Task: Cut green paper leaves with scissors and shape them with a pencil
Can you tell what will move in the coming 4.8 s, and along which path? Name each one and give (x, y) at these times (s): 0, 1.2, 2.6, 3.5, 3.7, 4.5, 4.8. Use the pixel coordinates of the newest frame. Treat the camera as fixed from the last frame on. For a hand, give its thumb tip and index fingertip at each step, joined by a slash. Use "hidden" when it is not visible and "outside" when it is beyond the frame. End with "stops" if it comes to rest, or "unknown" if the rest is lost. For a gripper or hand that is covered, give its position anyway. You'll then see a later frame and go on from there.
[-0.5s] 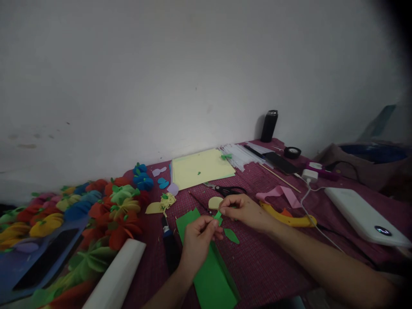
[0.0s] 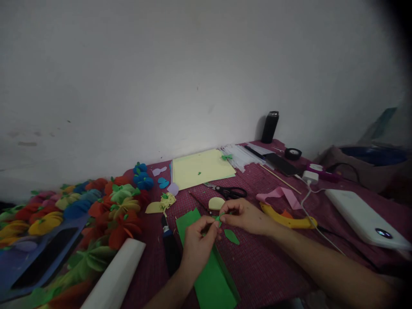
black scissors: (225, 191) (225, 191) (225, 193) (225, 208) (223, 218) (217, 230) (219, 230)
small green paper leaf piece: (218, 221) (220, 238) (206, 213) (190, 210) (188, 210) stops
left hand: (218, 222)/(221, 230) (222, 224)/(230, 243) (207, 211)/(205, 214) (190, 206)/(190, 207) (187, 205)/(188, 208) stops
right hand: (220, 218)/(223, 224) (227, 231)/(222, 233) (232, 196)/(226, 188) (230, 227)/(222, 214) (231, 236)/(219, 221) (219, 248)/(209, 232) (221, 246)/(215, 239)

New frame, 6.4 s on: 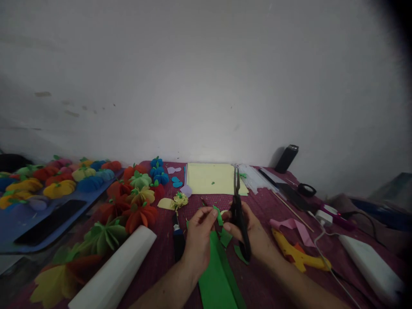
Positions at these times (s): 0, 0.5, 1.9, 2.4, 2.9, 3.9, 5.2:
black scissors: (238, 211) (233, 210) (253, 240) (253, 241) (252, 241) (250, 243) (243, 242)
left hand: (219, 210)/(217, 212) (225, 217)/(220, 220) (222, 215)/(221, 220) stops
right hand: (223, 228)/(231, 207) (222, 224)/(227, 203) (253, 259)/(238, 229) (253, 259)/(238, 236) (250, 258)/(236, 238) (249, 261)/(235, 238) (241, 258)/(237, 254)

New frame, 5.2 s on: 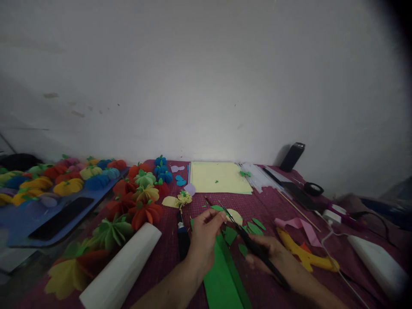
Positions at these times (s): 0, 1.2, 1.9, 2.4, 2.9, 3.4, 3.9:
black scissors: (248, 241) (239, 197) stops
small green paper leaf piece: (219, 209) (225, 214) (225, 218) (232, 217) stops
left hand: (226, 213)/(226, 219) (228, 217)/(232, 222) (227, 221)/(231, 225) (231, 222)/(232, 213) (232, 218)/(229, 220) (233, 217)/(232, 221) (229, 214)/(227, 224)
right hand: (246, 257)/(242, 252) (237, 220)/(229, 208) (235, 222)/(229, 220) (237, 217)/(235, 225) (234, 224)/(235, 228) (235, 223)/(238, 229) (238, 222)/(232, 221)

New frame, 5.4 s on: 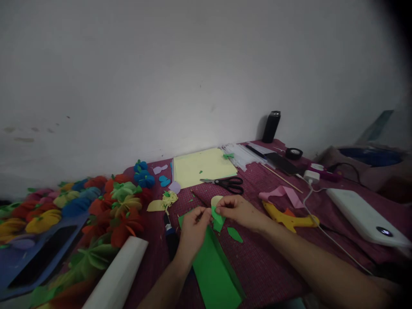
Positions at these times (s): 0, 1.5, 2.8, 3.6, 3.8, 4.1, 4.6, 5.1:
small green paper leaf piece: (214, 212) hidden (201, 200) (226, 222) (227, 225) stops
small green paper rectangle: (218, 224) (218, 224) (217, 222) (228, 192) (227, 196) (225, 212) (222, 209) (218, 208)
left hand: (209, 208)/(211, 216) (196, 209)/(202, 203) (199, 206)/(200, 198) (231, 236)/(229, 235) (218, 216)/(217, 216) (229, 216)/(227, 219) (221, 212)/(221, 213) (219, 210)/(216, 211)
right hand: (215, 209)/(222, 216) (216, 199)/(216, 201) (221, 220)/(217, 218) (232, 188)/(229, 190) (232, 194)/(226, 195) (230, 213)/(223, 210) (223, 205)/(225, 208) (221, 209)/(223, 210)

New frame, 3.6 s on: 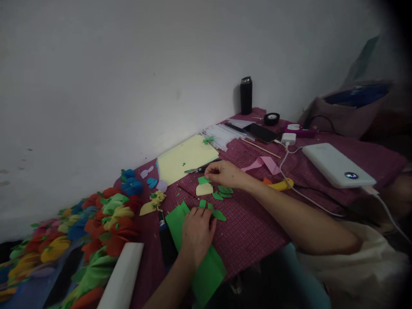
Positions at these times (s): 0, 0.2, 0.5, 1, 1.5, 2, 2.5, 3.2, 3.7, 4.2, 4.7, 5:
small green paper rectangle: (203, 180) (202, 184) (200, 201) (191, 201) (185, 201) (182, 205) (183, 205) (186, 206) (188, 206) (188, 208) (192, 214) (193, 208)
left hand: (214, 219)/(213, 218) (195, 207)/(196, 206) (205, 204)/(206, 206) (196, 202)/(198, 203) (192, 202)/(191, 202) (187, 204)/(187, 205) (188, 205)/(186, 206) (192, 201)/(197, 204) (193, 202)/(197, 207) (186, 197)/(197, 206) (197, 204)/(203, 214) (194, 203)/(198, 214)
right hand: (207, 175)/(206, 177) (208, 181)/(203, 183) (206, 200)/(200, 199) (195, 196)/(200, 197) (193, 200)/(198, 200) (192, 199)/(193, 201) (196, 199)/(196, 200) (201, 202)/(194, 206) (195, 197)/(198, 202) (198, 201)/(203, 206) (200, 207)/(203, 211) (204, 200)/(207, 205)

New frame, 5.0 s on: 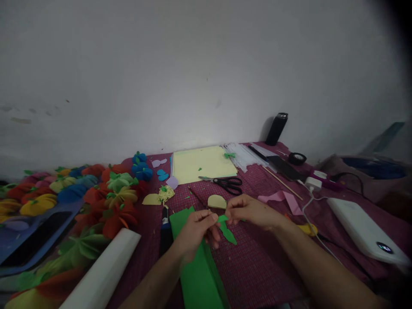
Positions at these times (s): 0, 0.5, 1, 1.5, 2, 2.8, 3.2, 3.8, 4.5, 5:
small green paper rectangle: (223, 219) (215, 218) (216, 212) (217, 211) (218, 211) (217, 214) (214, 216) (216, 215) (222, 213) (221, 217)
left hand: (219, 213)/(218, 226) (215, 209)/(220, 224) (219, 215)/(221, 221) (219, 218)/(223, 216) (217, 215)/(221, 224) (218, 216)/(220, 218) (219, 217)/(219, 215) (218, 217)/(218, 217) (218, 215)/(214, 231) (223, 223)/(222, 213)
right hand: (227, 213)/(229, 220) (220, 216)/(217, 217) (222, 207)/(224, 214) (223, 205)/(227, 213) (226, 208)/(227, 214) (222, 213)/(222, 217) (222, 213)/(224, 217) (227, 217)/(223, 218) (230, 206)/(233, 212) (230, 213)/(231, 217)

